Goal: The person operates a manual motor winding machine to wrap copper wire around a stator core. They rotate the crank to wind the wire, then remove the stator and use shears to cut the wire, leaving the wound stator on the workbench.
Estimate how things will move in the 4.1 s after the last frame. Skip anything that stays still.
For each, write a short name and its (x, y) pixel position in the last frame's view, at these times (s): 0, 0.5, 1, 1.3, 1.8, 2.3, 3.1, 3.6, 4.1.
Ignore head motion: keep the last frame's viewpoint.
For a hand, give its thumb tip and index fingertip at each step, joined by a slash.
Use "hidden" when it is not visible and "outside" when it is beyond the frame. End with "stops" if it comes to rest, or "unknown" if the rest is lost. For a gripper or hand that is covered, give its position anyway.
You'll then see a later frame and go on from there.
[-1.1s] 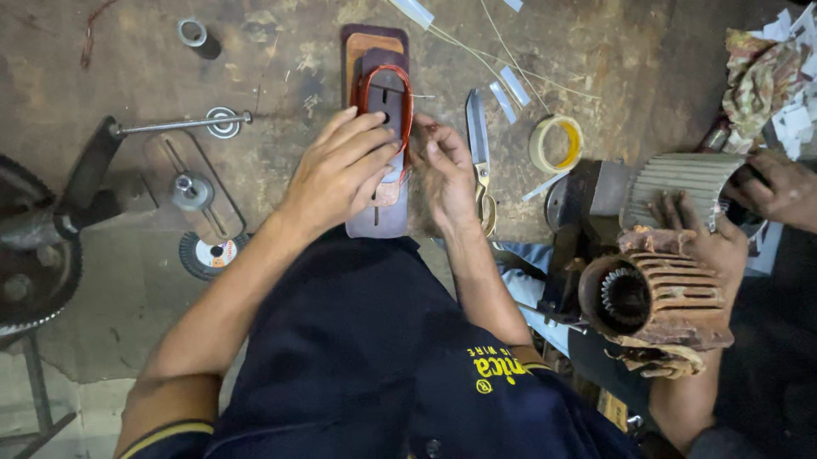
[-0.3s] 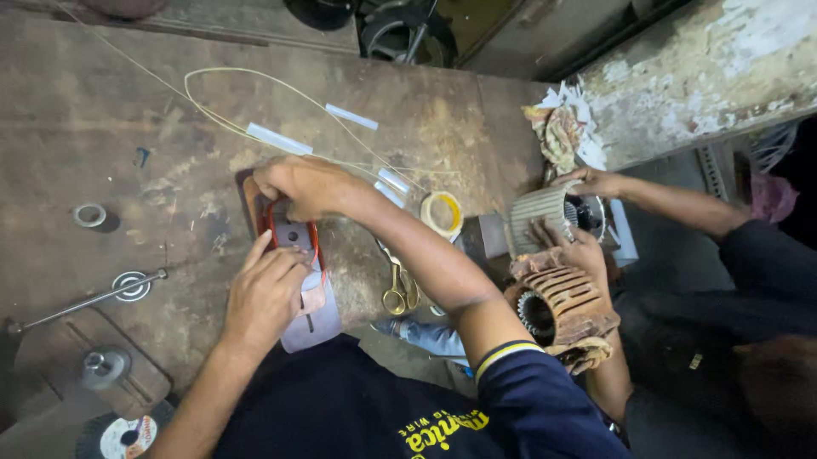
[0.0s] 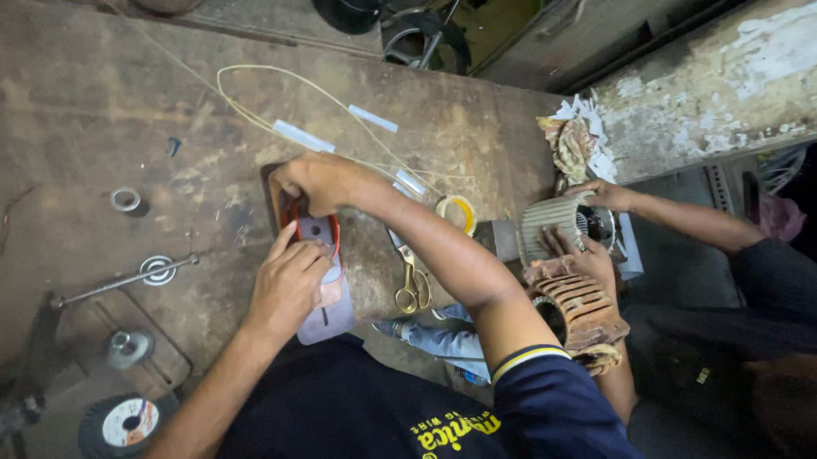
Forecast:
red copper wire coil: (311, 237) (326, 219) (328, 220) (332, 222) (333, 220) stops
left hand: (319, 274)/(329, 263) (339, 264)/(340, 259) (339, 265)/(341, 258) (337, 270)/(338, 262) (342, 266)/(343, 256) (345, 265)/(349, 256) (344, 267)/(346, 257) (336, 256)/(335, 253) (341, 251)/(339, 247)
right hand: (319, 206)/(301, 192) (334, 194)/(313, 178) (335, 191)/(306, 176) (335, 189)/(311, 172) (337, 192)/(315, 177) (343, 191)/(317, 173) (356, 194)/(340, 180) (346, 174)/(331, 174) (342, 172)/(328, 174)

